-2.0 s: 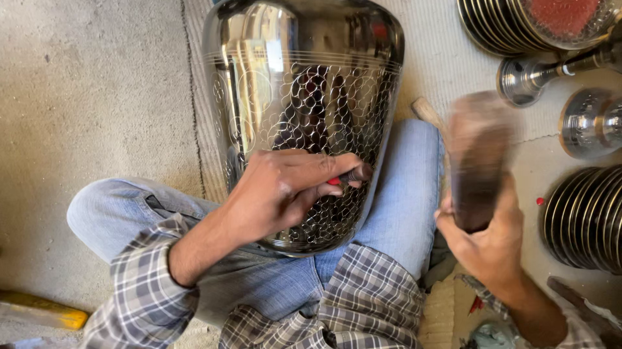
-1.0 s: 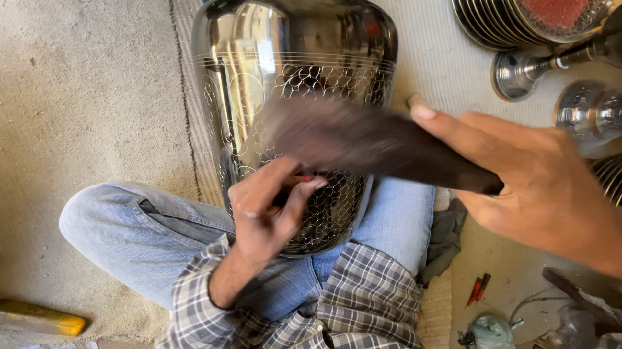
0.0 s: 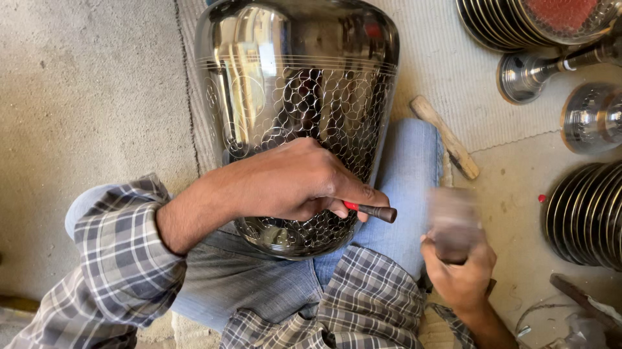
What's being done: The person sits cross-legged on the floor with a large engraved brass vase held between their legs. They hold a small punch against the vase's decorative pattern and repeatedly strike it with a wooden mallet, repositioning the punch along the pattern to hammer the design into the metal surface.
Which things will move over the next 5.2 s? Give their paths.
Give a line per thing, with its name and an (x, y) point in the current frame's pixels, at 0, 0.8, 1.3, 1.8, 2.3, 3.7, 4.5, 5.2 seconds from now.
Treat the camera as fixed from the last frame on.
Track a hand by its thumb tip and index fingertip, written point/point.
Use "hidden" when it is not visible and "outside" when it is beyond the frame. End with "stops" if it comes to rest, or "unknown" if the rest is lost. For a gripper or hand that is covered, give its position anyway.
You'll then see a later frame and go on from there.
dark wooden mallet: (454, 225) (495, 227) (403, 147) (344, 115) (401, 130) (518, 245) (397, 141) (376, 123)
small metal punch with red band: (362, 208) (367, 197) (326, 166) (299, 172) (295, 160) (369, 198) (321, 162) (291, 165)
left hand: (341, 208)/(386, 200) (344, 199)/(390, 194) (328, 169)/(339, 142) (310, 175)/(301, 152) (310, 165)/(292, 135) (355, 207)/(401, 197) (324, 163)/(331, 137) (308, 166)/(281, 134)
right hand: (429, 236)/(439, 228) (430, 226)/(471, 210) (449, 182)/(465, 122) (449, 152)/(379, 95) (439, 180)/(444, 107) (437, 230)/(489, 229) (449, 172)/(456, 111) (481, 140)/(402, 82)

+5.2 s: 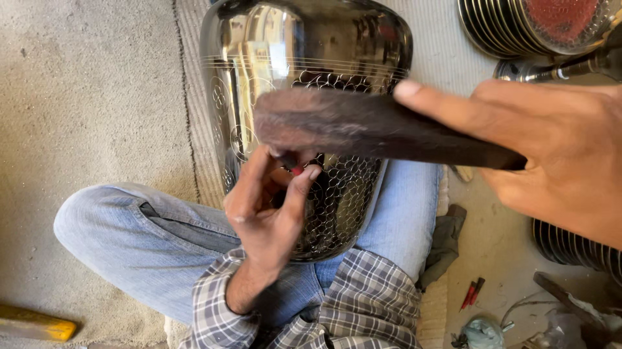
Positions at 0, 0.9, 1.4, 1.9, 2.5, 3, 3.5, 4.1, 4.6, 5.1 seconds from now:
dark wooden mallet: (384, 128) (431, 214) (538, 205) (392, 108) (361, 116) (370, 128) (349, 140) (516, 192) (507, 203) (534, 228)
small metal punch with red band: (295, 168) (367, 204) (366, 187) (310, 160) (303, 169) (299, 174) (303, 185) (252, 175) (327, 157) (340, 166)
left hand: (312, 168)/(286, 135) (342, 197)/(395, 191) (323, 182)/(383, 167) (316, 163)/(312, 131) (319, 170)/(305, 138) (316, 171)/(296, 152) (313, 179)/(302, 169) (268, 182)/(248, 150) (331, 176)/(335, 130) (333, 180)/(350, 146)
right hand: (486, 148)/(416, 88) (431, 225)/(485, 202) (469, 208)/(537, 195) (477, 159)/(455, 82) (486, 144)/(402, 86) (500, 148)/(419, 102) (466, 139)/(384, 90) (415, 210)/(433, 204) (422, 231)/(455, 209) (472, 233)/(568, 212)

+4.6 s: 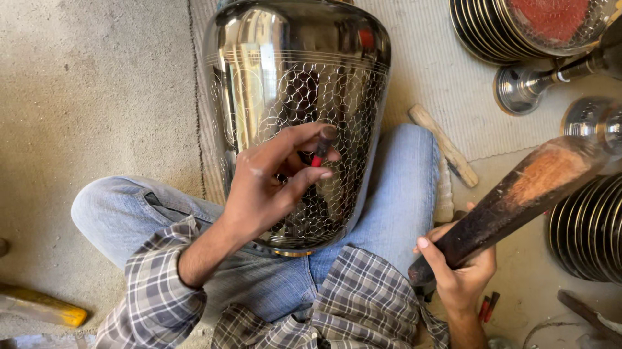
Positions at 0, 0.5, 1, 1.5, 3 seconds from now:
dark wooden mallet: (510, 206) (539, 229) (461, 186) (429, 212) (432, 217)
small metal punch with red band: (320, 153) (333, 164) (357, 178) (364, 203) (367, 199)
left hand: (325, 172)/(326, 127) (328, 178)/(342, 143) (343, 185)/(368, 169) (349, 209)/(390, 197) (348, 203)/(393, 187)
right hand: (424, 236)/(457, 212) (474, 236)/(573, 211) (431, 229)/(455, 201) (413, 242)/(446, 219) (430, 242)/(480, 221)

